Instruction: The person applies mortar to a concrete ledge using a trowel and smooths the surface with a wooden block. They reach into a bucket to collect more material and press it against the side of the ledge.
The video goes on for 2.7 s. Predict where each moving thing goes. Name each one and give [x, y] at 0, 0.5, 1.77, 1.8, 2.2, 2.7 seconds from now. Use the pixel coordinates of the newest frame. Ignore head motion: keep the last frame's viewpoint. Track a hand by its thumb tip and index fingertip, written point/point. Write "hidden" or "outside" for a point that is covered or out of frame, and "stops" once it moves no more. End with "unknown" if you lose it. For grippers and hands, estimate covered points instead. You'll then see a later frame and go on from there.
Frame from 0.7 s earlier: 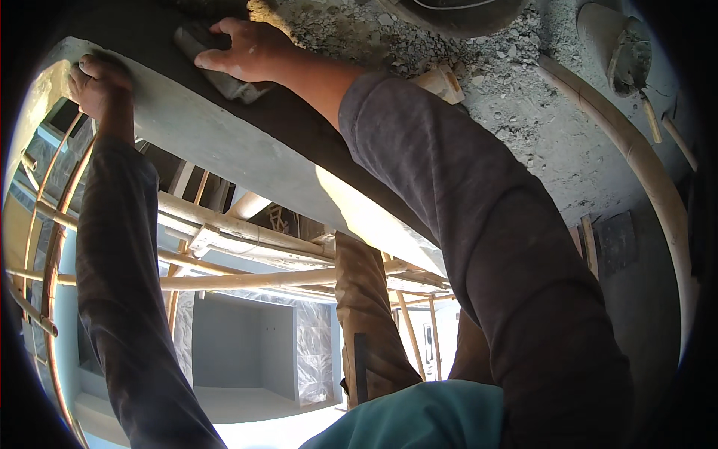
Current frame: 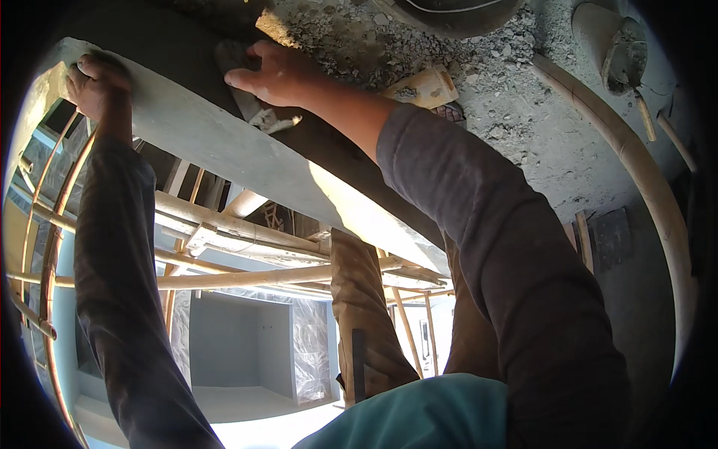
rectangular wooden smoothing block: [251, 92] [360, 193] [376, 192] [390, 201] [430, 211] [536, 314]
left hand: [85, 54]/[76, 58] [87, 57]/[74, 60] [87, 47]/[72, 55] [86, 53]/[69, 64] [285, 220]/[267, 205] [292, 321]/[290, 306]
right hand: [227, 82]/[256, 50] [340, 188]/[360, 157] [364, 181]/[378, 160] [374, 188]/[389, 170] [431, 205]/[426, 187] [562, 319]/[543, 296]

